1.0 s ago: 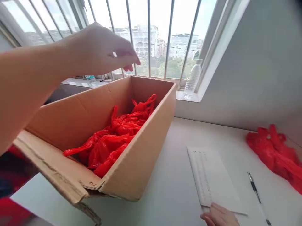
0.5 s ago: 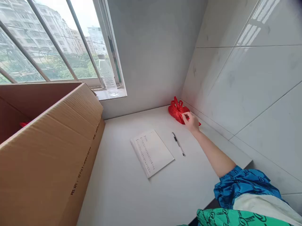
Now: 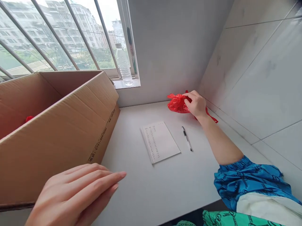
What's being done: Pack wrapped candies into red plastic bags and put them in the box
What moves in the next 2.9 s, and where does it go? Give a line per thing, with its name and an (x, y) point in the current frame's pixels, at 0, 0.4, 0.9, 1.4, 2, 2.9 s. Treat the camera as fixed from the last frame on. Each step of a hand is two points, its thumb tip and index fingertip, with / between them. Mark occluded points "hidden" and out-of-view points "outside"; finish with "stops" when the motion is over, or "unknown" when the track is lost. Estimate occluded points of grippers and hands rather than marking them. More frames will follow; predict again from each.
red plastic bag of candies: (178, 104) (153, 135) (157, 133) (156, 132) (157, 128) (161, 135)
left hand: (109, 193)/(127, 184) (141, 131)/(145, 127) (158, 139)/(155, 142) (140, 125)/(140, 126) (137, 118)/(138, 118) (147, 135)/(146, 147)
right hand: (186, 99)/(184, 96) (169, 130)/(163, 126) (161, 137)/(162, 138) (175, 128)/(176, 131) (176, 123)/(177, 125) (166, 138)/(169, 134)

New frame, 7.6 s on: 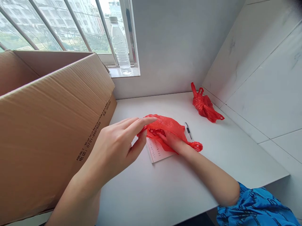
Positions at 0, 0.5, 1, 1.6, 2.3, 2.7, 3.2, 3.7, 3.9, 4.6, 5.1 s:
red plastic bag of candies: (166, 131) (162, 134) (168, 134) (172, 139) (170, 136) (159, 128) (156, 142) (157, 139) (156, 139) (156, 132) (154, 142)
left hand: (143, 132)/(155, 123) (139, 130)/(149, 119) (135, 123)/(140, 112) (139, 132)/(128, 136) (134, 109)/(136, 100) (125, 88)/(124, 78) (155, 114)/(164, 109) (155, 112)/(158, 110) (152, 110)/(164, 116) (134, 103)/(134, 101) (158, 138)/(157, 121)
right hand: (159, 128)/(154, 126) (163, 128)/(163, 135) (165, 125)/(162, 125) (225, 155)/(224, 153) (227, 126)/(226, 130) (204, 76)/(191, 69) (155, 110)/(146, 112) (157, 118)/(156, 111) (157, 118)/(163, 121) (177, 135)/(184, 135) (157, 151)/(154, 123)

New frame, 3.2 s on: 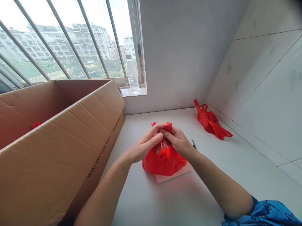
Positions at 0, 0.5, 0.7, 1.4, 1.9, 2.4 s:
red plastic bag of candies: (163, 159) (164, 157) (163, 157) (163, 150) (161, 159) (161, 155)
left hand: (162, 133)/(170, 127) (162, 130)/(165, 127) (160, 128)/(170, 133) (143, 121)/(143, 118) (165, 155)/(164, 137) (160, 151)/(161, 142)
right hand: (162, 129)/(154, 130) (164, 136)/(163, 129) (164, 136)/(170, 138) (184, 153)/(191, 153) (164, 168)/(161, 139) (160, 156)/(159, 143)

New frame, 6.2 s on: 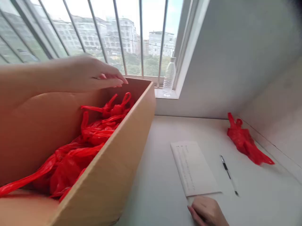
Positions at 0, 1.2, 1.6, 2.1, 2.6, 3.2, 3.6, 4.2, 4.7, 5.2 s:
red plastic bag of candies: (237, 134) (234, 132) (193, 163) (202, 162) (205, 163) (216, 168) (209, 170) (203, 161) (201, 165) (201, 166)
left hand: (148, 128)/(151, 124) outside (205, 160)/(203, 154) (202, 162)/(201, 165) (203, 163)/(204, 154) (202, 155)/(201, 136) (210, 180)/(210, 187) (200, 174)/(201, 172) (197, 175)/(188, 179) (195, 169)/(188, 161)
right hand: (190, 207)/(195, 221) (239, 133)/(233, 129) (207, 156)/(201, 149) (215, 161)/(213, 158) (217, 161)/(216, 156) (241, 158)/(241, 155) (214, 175)/(211, 155) (224, 159)/(217, 161) (218, 178)/(213, 162) (223, 173)/(212, 160)

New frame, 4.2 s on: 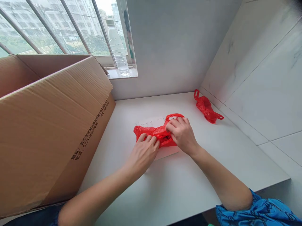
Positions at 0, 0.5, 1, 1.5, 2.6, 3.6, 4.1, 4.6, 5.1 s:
left hand: (154, 146)/(157, 145) (153, 149)/(145, 154) (150, 144)/(145, 139) (152, 140)/(150, 139) (151, 142)/(149, 142) (147, 139)/(148, 138) (148, 134)/(149, 131) (152, 140)/(153, 137) (156, 149)/(159, 147)
right hand: (173, 127)/(168, 132) (173, 146)/(170, 133) (175, 141)/(167, 132) (172, 127)/(174, 126) (179, 136)/(169, 134) (175, 136)/(169, 132) (177, 135)/(169, 131) (175, 136)/(172, 135) (176, 136)/(171, 134)

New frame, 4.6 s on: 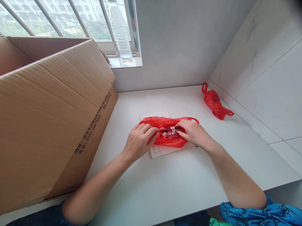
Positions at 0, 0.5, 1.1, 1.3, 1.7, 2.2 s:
dark red and black wrapped candy: hidden (175, 128) (166, 127) (162, 133) (163, 138) (161, 141)
left hand: (156, 135)/(158, 132) (160, 144)/(163, 142) (159, 135)/(158, 137) (159, 136)/(155, 141) stops
right hand: (180, 131)/(177, 130) (182, 132)/(176, 129) (169, 130)/(165, 125) (165, 135)/(162, 133) (166, 135)/(165, 139) (162, 142)/(166, 143)

